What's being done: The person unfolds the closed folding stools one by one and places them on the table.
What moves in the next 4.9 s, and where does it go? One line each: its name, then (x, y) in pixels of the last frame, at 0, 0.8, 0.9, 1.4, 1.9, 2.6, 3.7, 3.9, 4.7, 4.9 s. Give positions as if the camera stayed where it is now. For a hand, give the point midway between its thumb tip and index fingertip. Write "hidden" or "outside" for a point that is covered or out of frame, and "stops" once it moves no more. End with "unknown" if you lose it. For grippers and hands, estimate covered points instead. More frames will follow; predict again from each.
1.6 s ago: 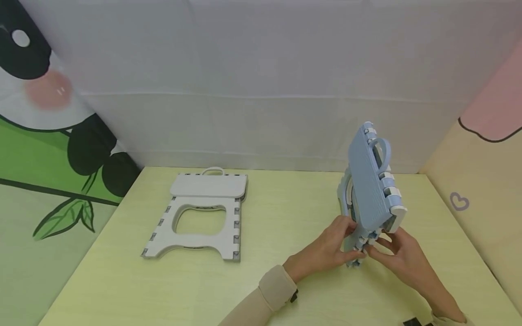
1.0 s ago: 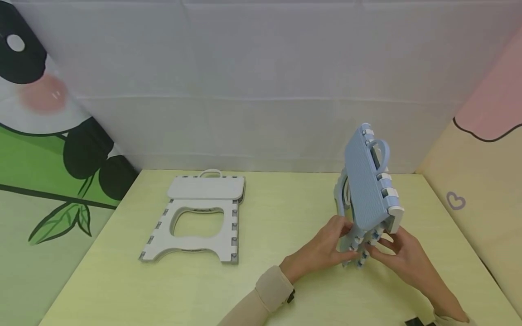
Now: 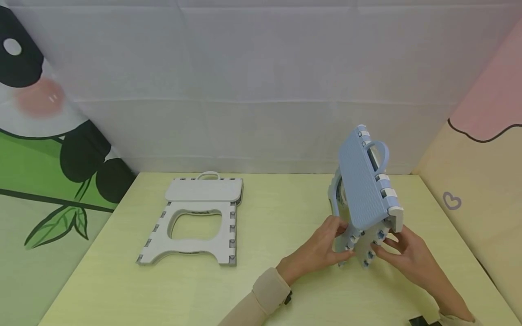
blue and white folding stool: (365, 197) (366, 197) (366, 197) (367, 197) (370, 198) (372, 198) stops
right hand: (365, 232) (372, 231) (373, 231) (379, 230) (383, 229) (387, 230) (394, 229) (395, 230) stops

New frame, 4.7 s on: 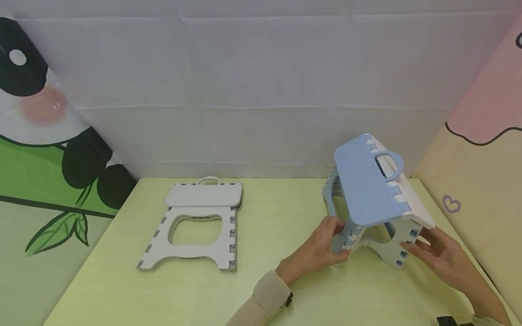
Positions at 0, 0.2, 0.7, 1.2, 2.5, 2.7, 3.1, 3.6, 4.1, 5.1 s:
left hand: (338, 239) (338, 239) (339, 239) (340, 239) (336, 216) (339, 214) (347, 212) (362, 212) (369, 214) (369, 217)
right hand: (397, 233) (399, 233) (400, 234) (399, 235) (423, 221) (427, 217) (431, 211) (419, 208) (407, 213) (408, 213)

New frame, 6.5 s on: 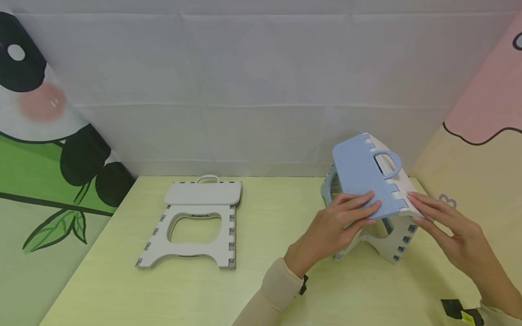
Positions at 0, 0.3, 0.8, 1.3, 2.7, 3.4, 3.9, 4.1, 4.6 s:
left hand: (367, 215) (367, 214) (367, 213) (367, 212) (370, 211) (366, 211) (354, 209) (351, 208) (340, 210)
right hand: (407, 213) (408, 212) (408, 212) (408, 212) (404, 211) (401, 212) (400, 212) (397, 212) (385, 213)

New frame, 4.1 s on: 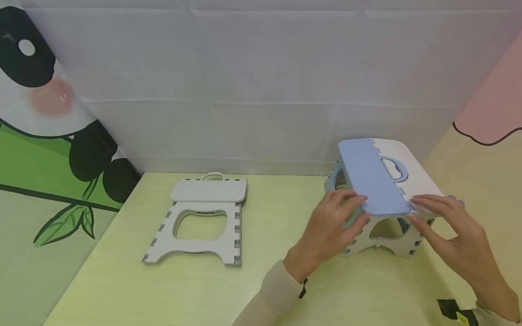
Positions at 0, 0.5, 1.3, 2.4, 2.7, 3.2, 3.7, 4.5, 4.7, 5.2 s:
left hand: (358, 208) (347, 210) (329, 211) (305, 217) (298, 218) (287, 221) (276, 223) (260, 224) (255, 224) (245, 225)
right hand: (406, 213) (394, 214) (372, 219) (339, 232) (331, 231) (319, 232) (311, 231) (296, 232) (292, 232) (283, 232)

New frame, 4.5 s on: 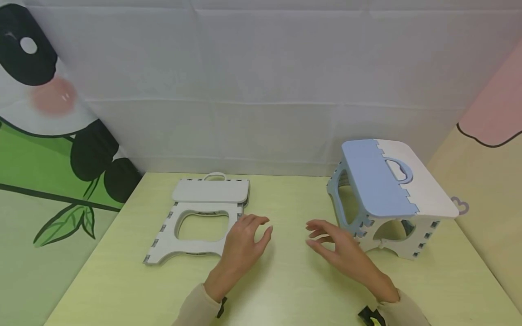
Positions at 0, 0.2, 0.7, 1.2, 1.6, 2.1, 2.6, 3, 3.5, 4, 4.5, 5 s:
left hand: (263, 225) (258, 225) (248, 226) (240, 226) (233, 227) (224, 227) (212, 228) (204, 230) (196, 231) (188, 231) (182, 232) (180, 234)
right hand: (299, 233) (295, 233) (286, 234) (275, 235) (269, 237) (263, 239) (252, 241) (246, 242) (238, 242) (233, 239) (228, 241) (221, 243)

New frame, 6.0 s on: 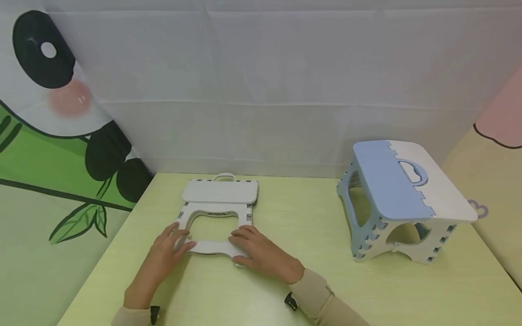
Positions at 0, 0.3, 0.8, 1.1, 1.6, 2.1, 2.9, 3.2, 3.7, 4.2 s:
white and grey folding stool: (212, 221) (211, 221) (214, 222) (217, 222) (222, 223) (226, 224) (233, 225) (235, 226) (236, 227) (240, 228)
left hand: (185, 238) (185, 240) (187, 241) (190, 240) (193, 240) (195, 238) (202, 239) (203, 238) stops
right hand: (224, 248) (224, 248) (226, 250) (229, 251) (231, 253) (232, 254) (237, 261) stops

